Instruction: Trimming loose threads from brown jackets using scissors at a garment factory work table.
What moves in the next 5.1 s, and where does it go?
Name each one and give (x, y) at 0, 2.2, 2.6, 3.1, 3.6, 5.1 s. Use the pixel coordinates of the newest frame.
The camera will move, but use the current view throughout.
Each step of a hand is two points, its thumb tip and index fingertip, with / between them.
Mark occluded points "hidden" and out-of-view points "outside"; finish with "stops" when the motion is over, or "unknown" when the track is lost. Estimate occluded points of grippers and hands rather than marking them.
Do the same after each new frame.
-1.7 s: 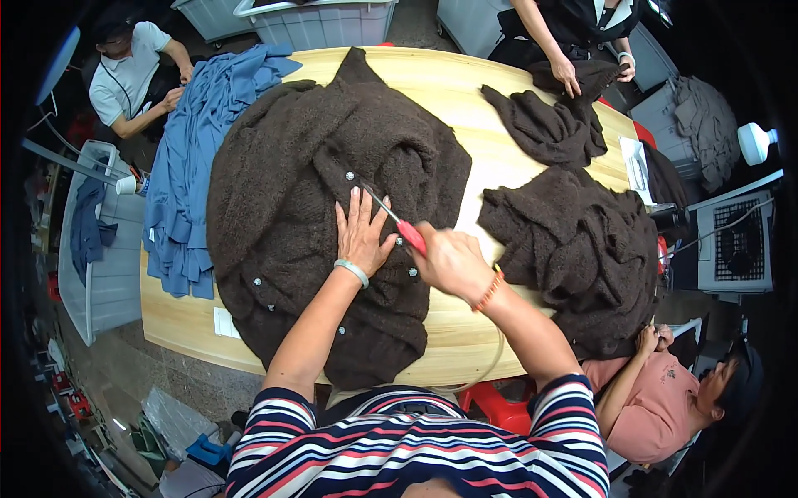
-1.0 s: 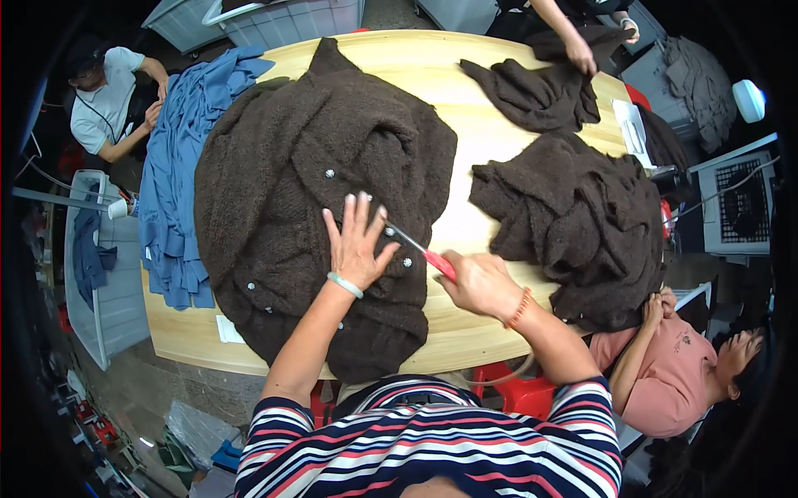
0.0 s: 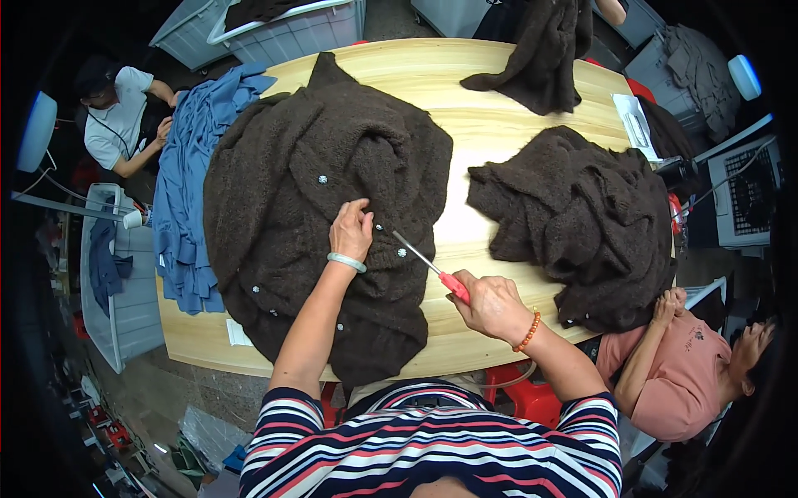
red-handled trimming tool with hose: (444, 276) (513, 139) (354, 185) (602, 156) (503, 89) (494, 216)
brown knit jacket with buttons: (347, 193) (227, 50) (236, 114) (232, 133) (343, 181) (367, 192)
right hand: (458, 296)/(464, 286) (510, 166)/(514, 147) (330, 225)/(351, 172) (599, 209)/(579, 156) (492, 115)/(492, 82) (490, 236)/(498, 216)

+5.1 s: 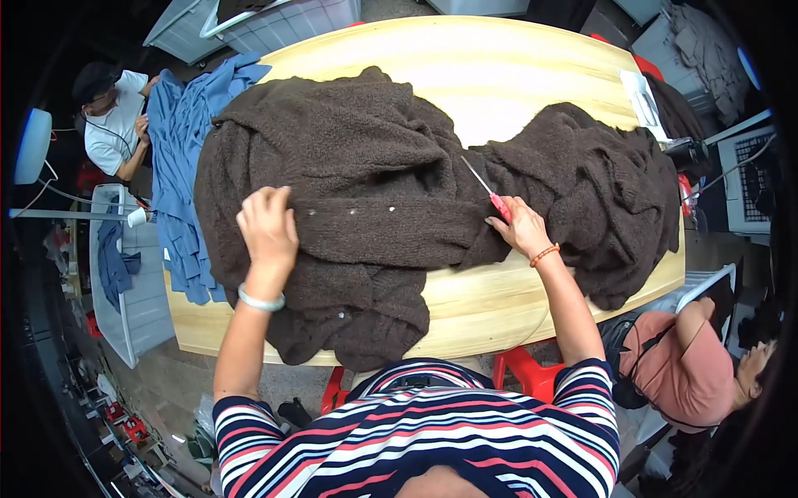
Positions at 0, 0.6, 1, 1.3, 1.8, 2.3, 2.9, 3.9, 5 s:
red-handled trimming tool with hose: (495, 199) (452, 253) (435, 239) (432, 266) (365, 271) (389, 278) (419, 277) (432, 264) (380, 294)
brown knit jacket with buttons: (362, 181) (360, 172) (360, 172) (362, 173) (360, 174) (353, 175) (368, 177) (383, 180) (353, 189)
left hand: (288, 210)/(286, 190) (389, 252)/(395, 220) (380, 246)/(386, 220) (333, 221)/(330, 198) (319, 221)/(317, 224) (348, 223)/(340, 213) (377, 219)/(370, 201) (374, 225)/(373, 225) (315, 243)/(313, 243)
right hand: (491, 220)/(500, 199) (463, 267)/(469, 254) (449, 254)/(459, 245) (443, 285)/(444, 265) (381, 289)/(394, 278) (402, 295)/(407, 282) (427, 298)/(432, 281) (437, 282)/(451, 275) (395, 309)/(403, 297)

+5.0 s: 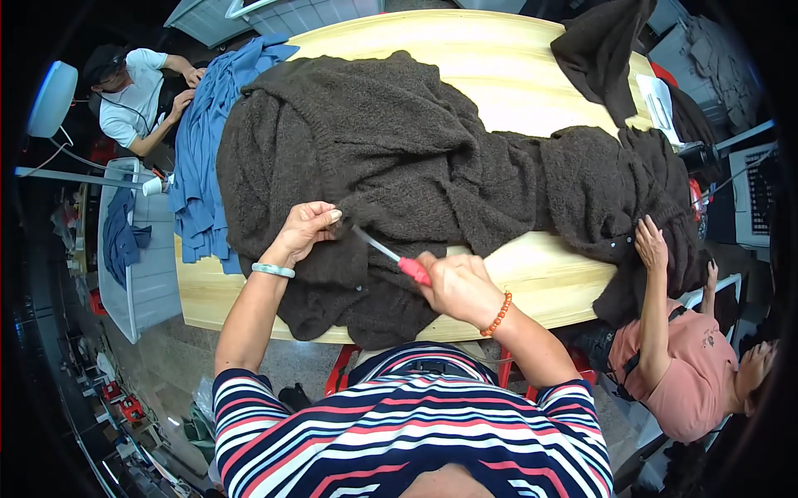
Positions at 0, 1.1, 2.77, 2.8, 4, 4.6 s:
red-handled trimming tool with hose: (404, 264) (455, 243) (524, 246) (521, 244) (424, 229) (403, 225)
brown knit jacket with buttons: (380, 162) (374, 141) (343, 153) (343, 151) (337, 144) (356, 144)
left hand: (339, 213)/(337, 213) (323, 147)/(319, 139) (249, 225)/(242, 219) (245, 229)/(237, 223) (335, 189)/(313, 175) (345, 207)/(317, 199)
right hand: (418, 279)/(427, 268) (464, 265)/(466, 248) (523, 269)/(530, 232) (522, 269)/(528, 232) (435, 247)/(426, 208) (414, 246)/(412, 226)

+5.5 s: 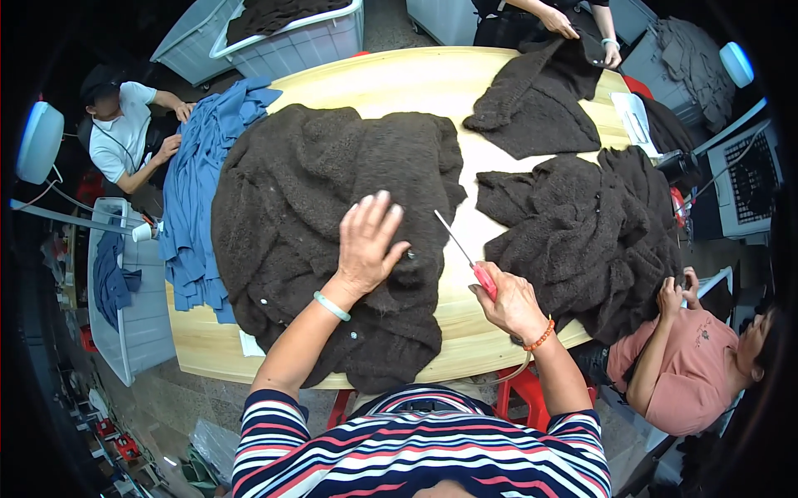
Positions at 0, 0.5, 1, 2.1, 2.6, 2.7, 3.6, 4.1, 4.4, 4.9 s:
red-handled trimming tool with hose: (478, 268) (473, 309) (488, 307) (455, 338) (424, 300) (398, 296) (357, 251) (374, 190) (415, 196) (357, 242)
brown knit jacket with buttons: (362, 193) (377, 202) (370, 205) (366, 212) (355, 210) (349, 211) (280, 219) (327, 198) (335, 200) (344, 193)
left hand: (392, 235)/(387, 205) (420, 284)/(427, 261) (429, 265)/(427, 260) (408, 297)/(411, 290) (317, 250)/(311, 248) (315, 244)/(313, 240) (192, 208)/(139, 205) (225, 212)/(218, 193) (269, 220)/(253, 204) (299, 207)/(299, 211)
right hand: (476, 289)/(481, 268) (479, 331)/(480, 318) (495, 323)/(498, 311) (468, 346)/(464, 331) (431, 316)/(428, 295) (406, 311)/(406, 292) (359, 276)/(359, 253) (363, 210)/(370, 196) (402, 212)/(405, 199) (361, 254)/(364, 236)

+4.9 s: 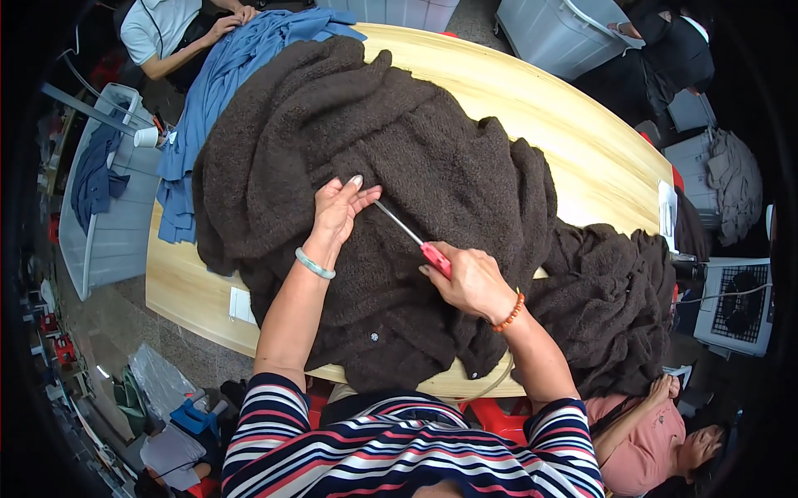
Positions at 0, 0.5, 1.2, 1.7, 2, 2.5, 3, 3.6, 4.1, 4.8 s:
red-handled trimming tool with hose: (425, 248) (405, 238) (472, 320) (509, 267) (540, 321) (568, 380) (561, 370) (482, 320) (465, 263) (463, 276)
brown knit jacket with buttons: (411, 181) (377, 177) (417, 202) (576, 242) (671, 316) (613, 269) (599, 257) stops
brown knit jacket with buttons: hidden hidden hidden (397, 211) (397, 211) (397, 211) (397, 211) (415, 210) (412, 196) (410, 196)
left hand: (358, 177)/(356, 180) (382, 206)/(381, 208) (380, 237)/(377, 247) (630, 372)/(610, 365) (657, 414)/(648, 402) (598, 309)/(591, 305) (452, 255)/(453, 231) (447, 234)/(445, 196) (422, 207)/(425, 198) (422, 213)/(426, 200)
right hand: (428, 265)/(434, 243) (397, 256)/(406, 239) (474, 341)/(479, 325) (518, 286)/(529, 261) (668, 305)/(679, 301) (558, 390)/(574, 371) (547, 378)/(541, 358) (480, 338)/(487, 320) (466, 285)/(473, 273) (465, 299)/(474, 294)

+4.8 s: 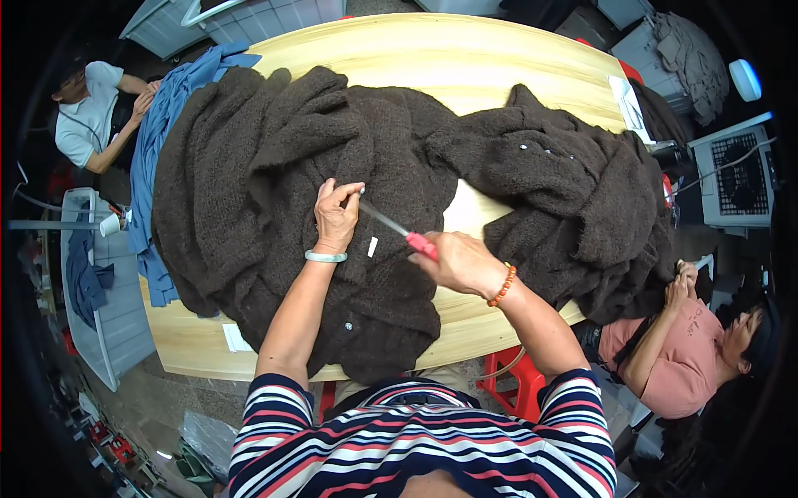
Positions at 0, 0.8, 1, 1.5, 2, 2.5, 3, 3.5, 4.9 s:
red-handled trimming tool with hose: (411, 238) (416, 284) (433, 276) (433, 300) (445, 313) (456, 253) (451, 233) (458, 239) (458, 278)
brown knit jacket with buttons: (343, 181) (341, 183) (339, 187) (343, 193) (340, 198) (333, 190) (359, 242) (359, 239) (391, 222)
left hand: (360, 193)/(358, 179) (357, 225)/(357, 222) (346, 231)/(347, 221) (336, 242)/(339, 235) (371, 247)/(370, 241) (377, 192)/(369, 184) (513, 345)/(516, 330) (383, 296)/(382, 300) (353, 229)/(341, 223)
right hand: (420, 260)/(431, 252) (427, 297)/(438, 286) (439, 294)/(445, 283) (443, 316)/(448, 303) (458, 321)/(461, 309) (461, 274)/(464, 260) (457, 255)/(458, 232) (462, 259)/(456, 239) (467, 293)/(462, 275)

